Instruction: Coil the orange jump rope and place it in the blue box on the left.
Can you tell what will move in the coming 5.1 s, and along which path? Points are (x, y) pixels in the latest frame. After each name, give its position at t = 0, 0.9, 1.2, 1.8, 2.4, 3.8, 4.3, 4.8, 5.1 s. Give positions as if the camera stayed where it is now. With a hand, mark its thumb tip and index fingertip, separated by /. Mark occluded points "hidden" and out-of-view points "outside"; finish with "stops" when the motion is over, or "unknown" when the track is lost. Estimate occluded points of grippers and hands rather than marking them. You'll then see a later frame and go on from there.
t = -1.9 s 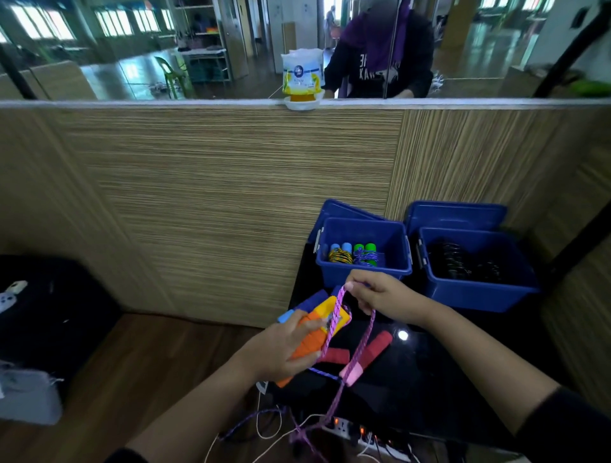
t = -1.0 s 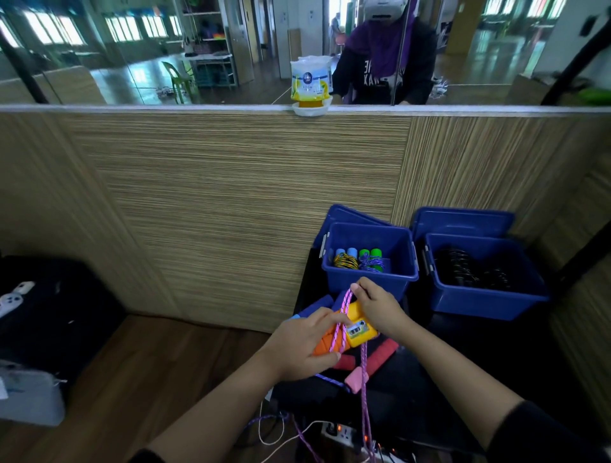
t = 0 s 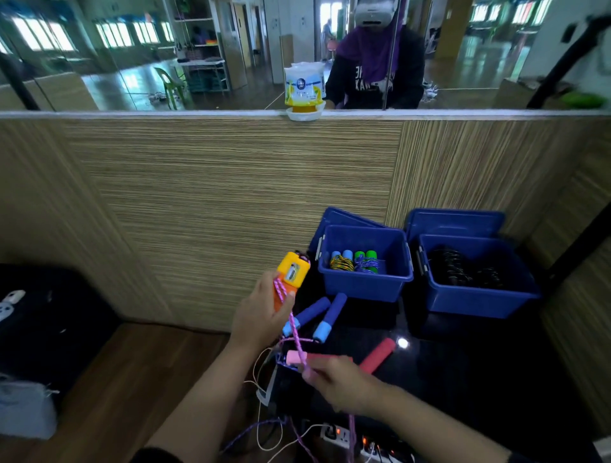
orange jump rope with pink cord: (285, 284) (334, 335) (271, 280) (328, 348) (308, 321) (305, 311) (312, 318) (318, 332) (325, 340)
left hand: (292, 292)/(280, 276) (336, 353)/(335, 307) (282, 286)/(261, 268) (330, 363)/(331, 323) (314, 339)/(314, 312) (312, 314)/(301, 299) (318, 325)/(308, 304) (329, 342)/(320, 319) (336, 352)/(320, 316)
right hand: (305, 370)/(313, 385) (345, 324)/(354, 337) (324, 360)/(331, 369) (336, 313)/(344, 319) (320, 325)/(323, 329) (325, 352)/(340, 339) (338, 335)/(342, 328) (345, 341)/(337, 345) (335, 323)/(325, 321)

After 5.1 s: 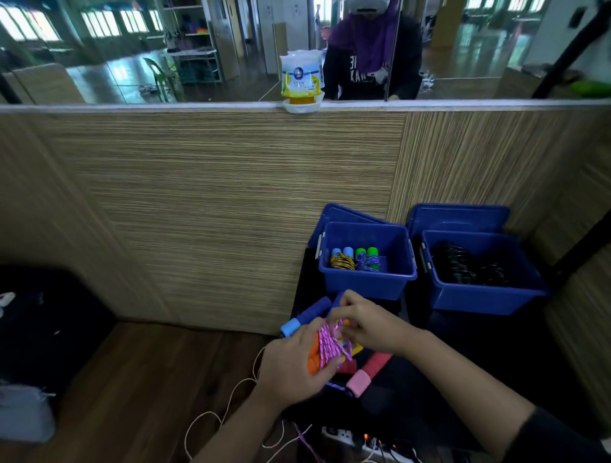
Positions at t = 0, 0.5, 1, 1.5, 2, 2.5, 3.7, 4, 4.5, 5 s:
orange jump rope with pink cord: (329, 347) (328, 342) (330, 336) (330, 335) (333, 328) (334, 340) (336, 323) (334, 317) (334, 310) (384, 270)
left hand: (342, 359)/(323, 321) (339, 360)/(338, 334) (342, 353)/(333, 329) (338, 352)/(337, 326) (343, 345)/(339, 321) (348, 366)/(337, 327) (360, 342)/(332, 314) (330, 305)/(331, 299) (330, 296)/(321, 289) (361, 273)/(354, 265)
right hand: (339, 328)/(328, 326) (343, 330)/(345, 302) (347, 319)/(338, 313) (346, 313)/(343, 318) (362, 296)/(356, 297) (353, 296)/(347, 300) (337, 306)/(355, 291) (337, 298)/(334, 296) (337, 308)/(338, 294) (387, 272)/(386, 258)

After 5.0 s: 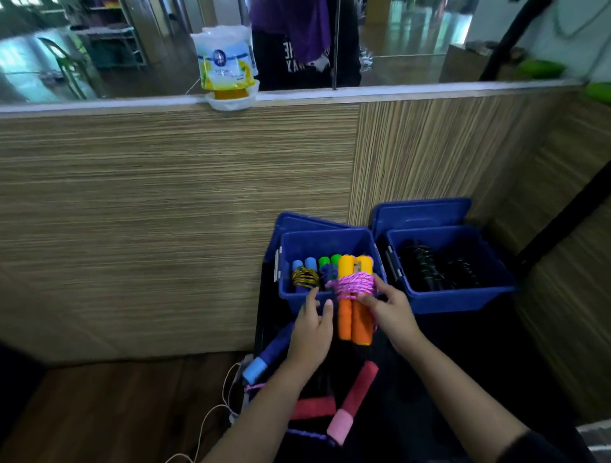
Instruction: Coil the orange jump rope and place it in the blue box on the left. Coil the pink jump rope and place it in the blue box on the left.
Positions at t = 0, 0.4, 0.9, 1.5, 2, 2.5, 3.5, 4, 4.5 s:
orange jump rope with pink cord: (355, 294) (359, 254) (354, 258) (351, 269) stops
pink jump rope with blue-purple cord: (336, 405) (336, 405) (336, 405) (336, 405) (336, 405) (331, 405) (305, 404) (320, 390) (276, 407)
left hand: (329, 301)/(320, 289) (337, 275)/(332, 256) (338, 283)/(329, 266) (337, 268)/(331, 260) (310, 342)/(312, 318) (294, 417)/(308, 386) (302, 412)/(272, 394) (321, 409)/(296, 369) (273, 455)/(265, 407)
right hand: (358, 297)/(356, 280) (359, 254)/(364, 241) (355, 272)/(353, 255) (356, 272)/(353, 263) (358, 295)/(361, 278) (334, 408)/(346, 374) (314, 418)/(310, 406) (330, 439)/(320, 395) (291, 424)/(299, 395)

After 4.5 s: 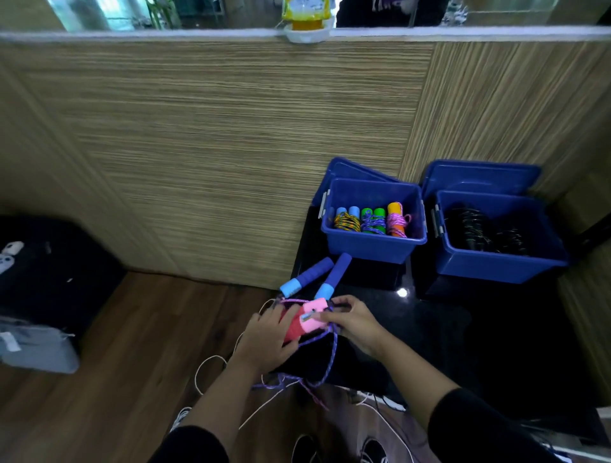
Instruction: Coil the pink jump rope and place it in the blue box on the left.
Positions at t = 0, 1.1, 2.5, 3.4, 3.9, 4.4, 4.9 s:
pink jump rope with blue-purple cord: (304, 320) (254, 326) (335, 236) (399, 295) (316, 214) (376, 315) (358, 314)
left hand: (297, 344)/(296, 310) (254, 359)/(259, 315) (351, 245)/(348, 219) (395, 297)/(403, 249) (314, 216)/(304, 208) (369, 316)/(378, 283) (351, 329)/(372, 291)
right hand: (315, 322)/(325, 306) (273, 312)/(273, 321) (349, 281)/(353, 296) (402, 239)/(402, 244) (346, 302)/(352, 312) (384, 283)/(387, 282) (384, 284)/(379, 281)

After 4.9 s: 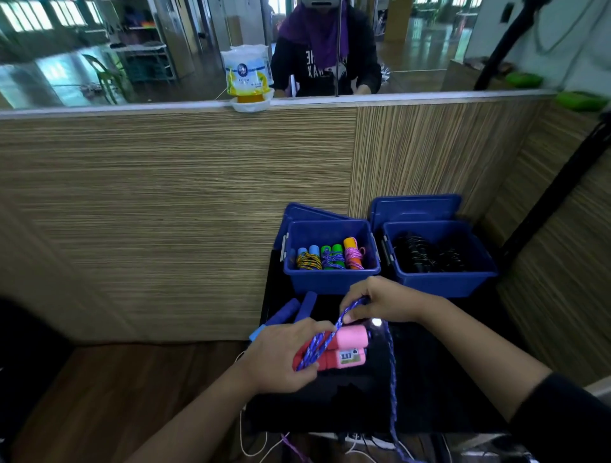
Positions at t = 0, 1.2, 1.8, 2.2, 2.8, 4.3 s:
pink jump rope with blue-purple cord: (326, 350) (326, 343) (278, 281) (314, 335) (297, 299) (324, 331)
left hand: (319, 367)/(333, 326) (326, 339)/(328, 317) (273, 273)/(267, 260) (311, 330)/(312, 309) (296, 295)/(289, 271) (331, 333)/(333, 312)
right hand: (343, 318)/(339, 315) (340, 310)/(336, 307) (311, 323)/(316, 335) (316, 303)/(316, 307) (324, 318)/(322, 325) (331, 306)/(334, 304)

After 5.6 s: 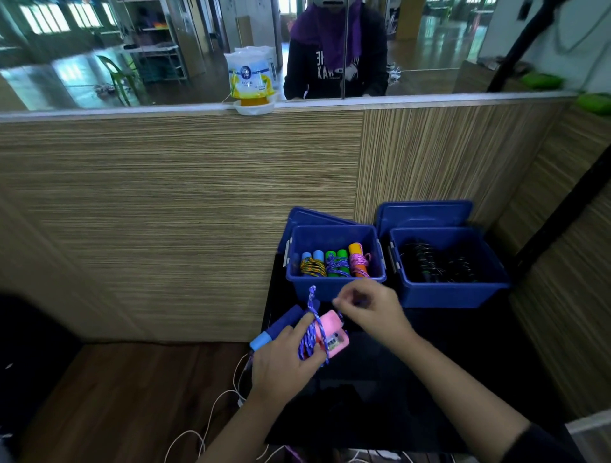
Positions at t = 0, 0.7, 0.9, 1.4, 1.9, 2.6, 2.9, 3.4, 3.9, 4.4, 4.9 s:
pink jump rope with blue-purple cord: (318, 338) (321, 332) (323, 331) (326, 335) (322, 333) (328, 324) (317, 333) (311, 329) (316, 271) (311, 259) (309, 261)
left hand: (319, 338)/(309, 303) (326, 336)/(316, 303) (330, 338)/(318, 306) (332, 345)/(323, 308) (326, 330)/(315, 312) (324, 302)/(317, 293) (307, 308)/(307, 303) (299, 306)/(303, 305) (305, 262)/(299, 252) (298, 264)/(289, 262) (296, 277)/(289, 265)
right hand: (335, 303)/(338, 300) (347, 319)/(352, 317) (349, 313)/(353, 311) (355, 308)/(352, 306) (347, 314)/(341, 310) (319, 320)/(333, 292) (316, 336)/(324, 303) (310, 328)/(321, 289) (322, 275)/(329, 255) (316, 253)/(321, 253) (306, 263)/(309, 252)

